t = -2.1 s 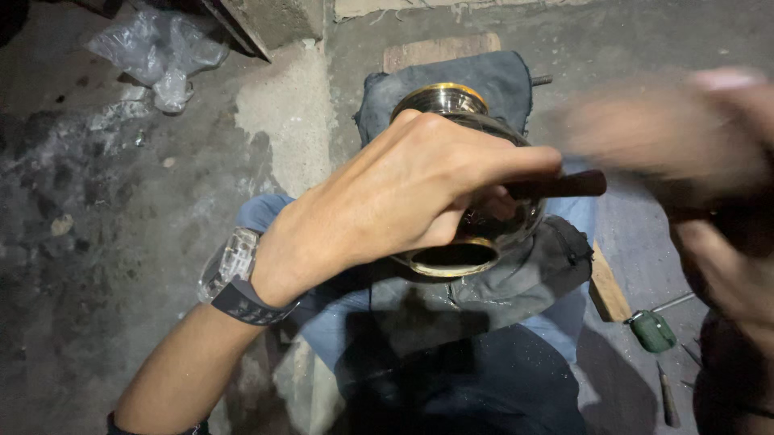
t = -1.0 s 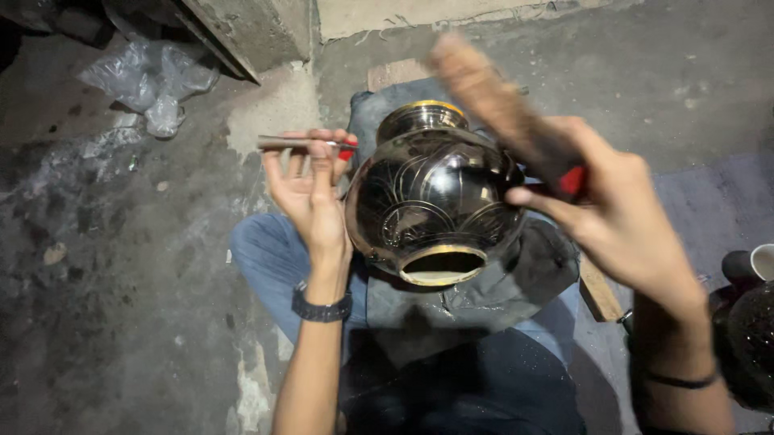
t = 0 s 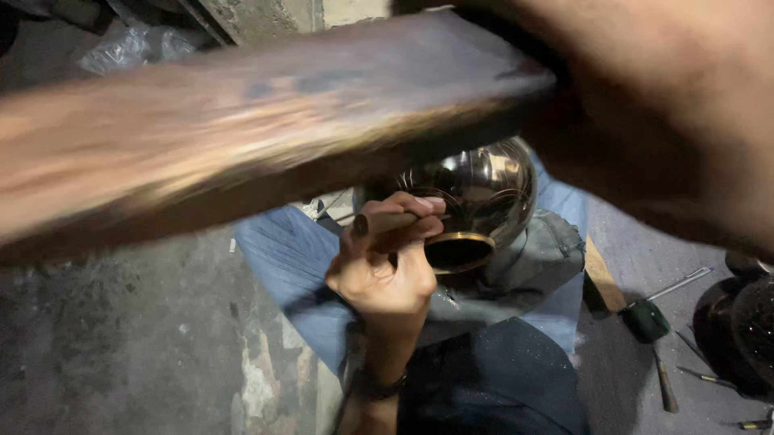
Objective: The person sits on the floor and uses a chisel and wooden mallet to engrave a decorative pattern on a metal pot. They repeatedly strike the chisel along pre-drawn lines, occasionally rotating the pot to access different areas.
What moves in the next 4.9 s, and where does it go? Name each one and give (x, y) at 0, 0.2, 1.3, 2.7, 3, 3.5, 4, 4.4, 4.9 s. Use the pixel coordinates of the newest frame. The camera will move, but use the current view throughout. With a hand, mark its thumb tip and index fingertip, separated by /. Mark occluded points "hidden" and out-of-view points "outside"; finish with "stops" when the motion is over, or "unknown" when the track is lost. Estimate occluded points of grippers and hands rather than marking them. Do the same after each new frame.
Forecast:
slim metal engraving chisel: (397, 221) (411, 217) (504, 189) (562, 233) (552, 216) (475, 218) (416, 220) (422, 212) (429, 202)
flat wooden mallet stick: (327, 121) (368, 223) (742, 157) (708, 248) (712, 228) (562, 141) (327, 193) (378, 204) (444, 169)
left hand: (420, 212)/(405, 210) (420, 222)/(420, 228) (469, 210)/(497, 172) (515, 215)/(605, 208) (493, 199)/(578, 186) (452, 213)/(463, 172) (431, 216)/(428, 219) (430, 212)/(411, 217) (440, 201)/(437, 206)
right hand: (466, 113)/(413, 45) (502, 141)/(393, 118) (667, 184)/(691, 123) (662, 233)/(675, 228) (673, 253)/(683, 200) (625, 123)/(578, 79) (510, 129)/(420, 114) (506, 148)/(386, 148) (488, 119)/(390, 49)

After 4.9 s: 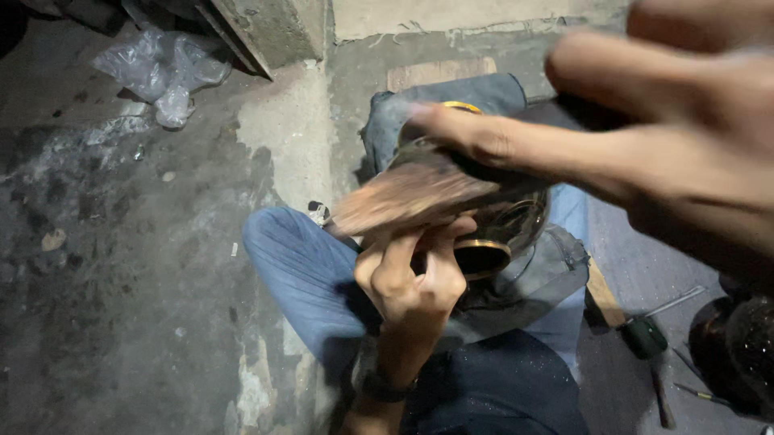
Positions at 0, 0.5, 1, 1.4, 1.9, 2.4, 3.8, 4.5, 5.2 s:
slim metal engraving chisel: (441, 212) (450, 201) (454, 208) (437, 205) (473, 188) (547, 201) (521, 175) (468, 183) (419, 191)
flat wooden mallet stick: (466, 179) (498, 140) (487, 133) (498, 119) (545, 93) (739, 171) (745, 90) (510, 155) (697, 2)
left hand: (452, 211)/(449, 215) (448, 213)/(464, 194) (457, 216)/(468, 210) (458, 203)/(452, 198) (468, 198)/(473, 176) (496, 210)/(552, 180) (471, 190)/(526, 155) (466, 200)/(452, 199) (452, 194)/(435, 188)
right hand: (510, 133)/(422, 64) (565, 141)/(503, 72) (576, 134)/(479, 106) (591, 130)/(508, 68) (613, 140)/(568, 50) (671, 217)/(665, 134) (648, 163)/(626, 86) (620, 123)/(518, 93) (614, 105)/(615, 3)

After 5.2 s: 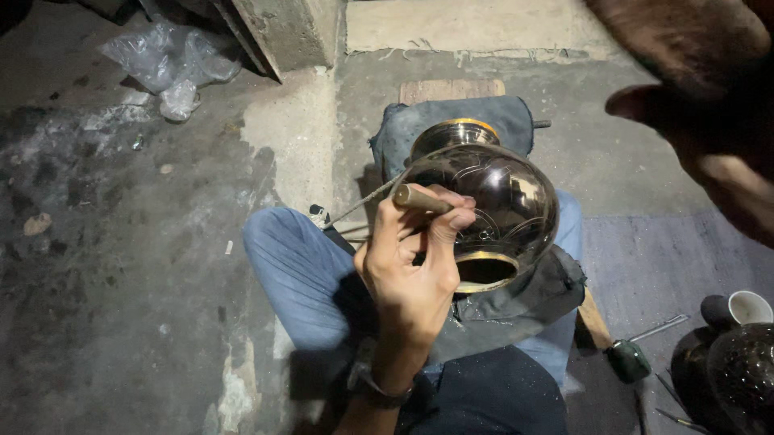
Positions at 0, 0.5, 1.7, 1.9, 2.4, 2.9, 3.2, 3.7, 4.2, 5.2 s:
slim metal engraving chisel: (428, 202) hidden (514, 177) (529, 182) (553, 196) (506, 171) (513, 178) (451, 190) (441, 216) (334, 174)
flat wooden mallet stick: (701, 48) (450, 152) (590, 117) (733, 107) (726, 191) (616, 141) (648, 104) (718, 55) (425, 182) (746, 155)
left hand: (460, 208)/(445, 200) (456, 203)/(452, 194) (482, 209)/(513, 174) (517, 203)/(540, 169) (520, 214)/(567, 179) (493, 194)/(519, 160) (487, 202)/(514, 167) (454, 206)/(459, 166) (455, 212)/(458, 208) (376, 182)/(356, 167)
right hand: (618, 135)/(626, 42) (596, 107)/(474, 88) (641, 170)/(586, 105) (634, 172)/(632, 98) (676, 220)/(682, 169) (656, 180)/(630, 104) (645, 164)/(617, 90) (610, 132)/(543, 61) (551, 149)/(433, 130) (670, 184)/(743, 132)

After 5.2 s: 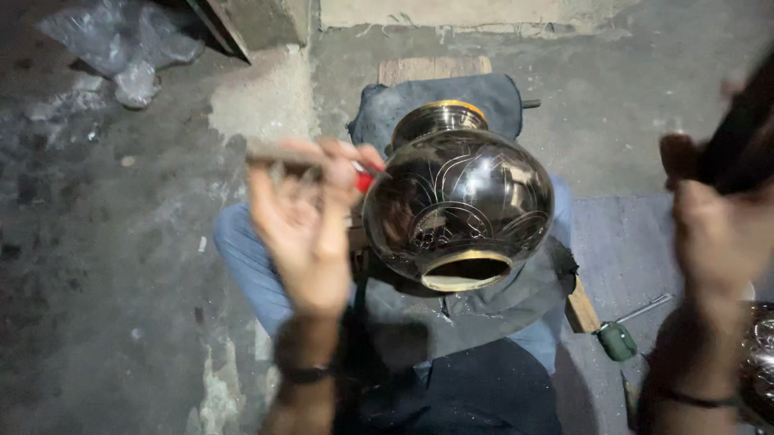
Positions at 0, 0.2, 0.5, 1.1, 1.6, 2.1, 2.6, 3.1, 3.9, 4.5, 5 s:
slim metal engraving chisel: (308, 164) (392, 158) (557, 225) (582, 248) (560, 222) (526, 205) (443, 188) hidden hidden hidden hidden
flat wooden mallet stick: (740, 133) (670, 222) (677, 228) (691, 274) (686, 231) (636, 168) (749, 30) (311, 238) (384, 245) (415, 219) (430, 203)
left hand: (355, 172)/(332, 155) (421, 188)/(415, 155) (510, 214)/(585, 206) (531, 229)/(629, 228) (511, 209)/(585, 209) (499, 220)/(527, 193) (442, 198)/(453, 166) (437, 230)/(431, 223) (434, 251)/(410, 248) (417, 242)/(361, 230) (432, 228)/(416, 219)
right hand: (662, 165)/(738, 108) (616, 207)/(663, 190) (623, 228)/(664, 213) (676, 255)/(657, 268) (677, 233)/(690, 231) (637, 165)/(655, 126) (591, 128)/(556, 45) (522, 165)/(381, 173) (461, 225)/(382, 162) (535, 185)/(429, 142) (523, 151)/(427, 87)

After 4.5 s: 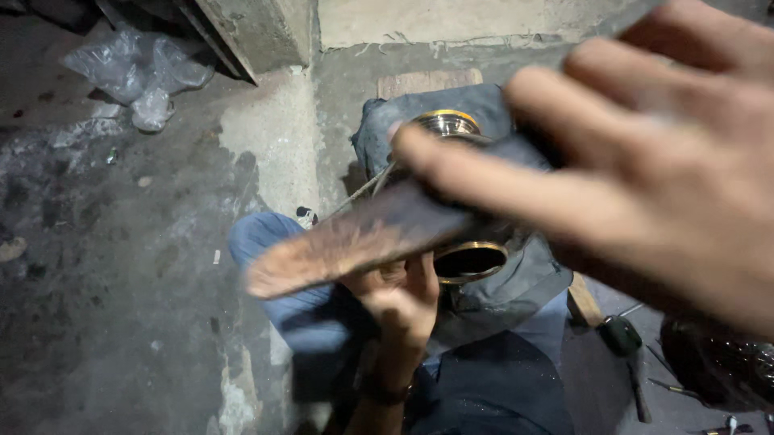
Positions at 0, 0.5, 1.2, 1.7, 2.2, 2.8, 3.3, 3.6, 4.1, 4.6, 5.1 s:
slim metal engraving chisel: hidden hidden (374, 168) (406, 166) (427, 163) (428, 173) (428, 182) (423, 187) (415, 193) (407, 199) (400, 204)
flat wooden mallet stick: (417, 217) (430, 200) (579, 54) (603, 15) (401, 62) (428, 80) (455, 121) (409, 111) (425, 177) (413, 177) (293, 110)
left hand: (421, 245)/(367, 235) (434, 229)/(419, 221) (402, 184)/(388, 154) (427, 175)/(421, 167) (427, 181)/(437, 165) (435, 180)/(440, 170) (435, 190)/(440, 183) (434, 198)/(440, 188) (442, 212)/(431, 205) (412, 223)/(377, 195) (430, 199)/(412, 199)
right hand: (525, 181)/(427, 147) (511, 150)/(422, 99) (564, 140)/(470, 69) (547, 108)/(458, 61) (500, 69)/(432, 31) (510, 71)/(440, 44) (542, 77)/(481, 63) (507, 105)/(431, 60) (525, 116)/(406, 110) (533, 119)/(427, 92) (479, 85)/(402, 35)

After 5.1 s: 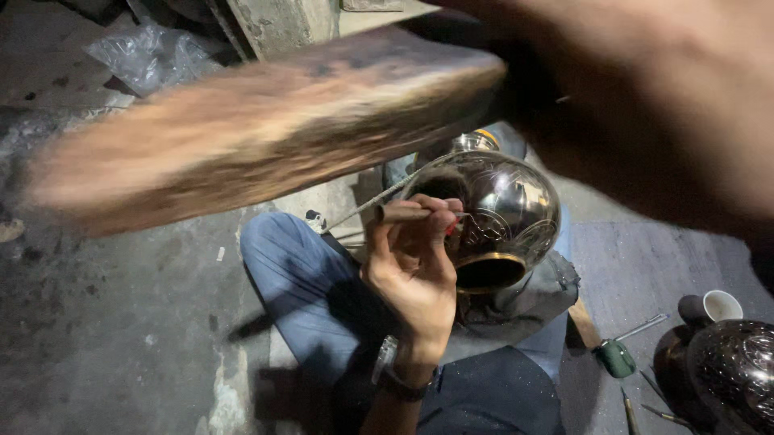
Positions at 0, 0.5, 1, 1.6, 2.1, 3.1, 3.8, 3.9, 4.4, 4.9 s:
slim metal engraving chisel: (417, 214) (416, 215) (430, 214) (431, 213) (435, 213) hidden (430, 203) (431, 200) (432, 197) (433, 212)
flat wooden mallet stick: (333, 115) (354, 196) (432, 173) (430, 180) (381, 201) (558, 138) (638, 205) (666, 161) (331, 109) (416, 167)
left hand: (446, 212)/(429, 210) (450, 214)/(434, 212) (458, 211)/(448, 210) (457, 213)/(440, 213) (464, 210)/(453, 206) (453, 197)/(455, 178) (446, 205)/(443, 196) (446, 203)/(443, 197) (444, 205)/(445, 200) (455, 215)/(449, 210)
right hand: (510, 106)/(445, 54) (456, 150)/(306, 131) (521, 162)/(399, 141) (494, 156)/(351, 156) (568, 125)/(434, 129) (611, 132)/(564, 68) (594, 228)/(603, 222) (612, 198)/(621, 187) (501, 101)/(471, 70) (495, 125)/(466, 97)

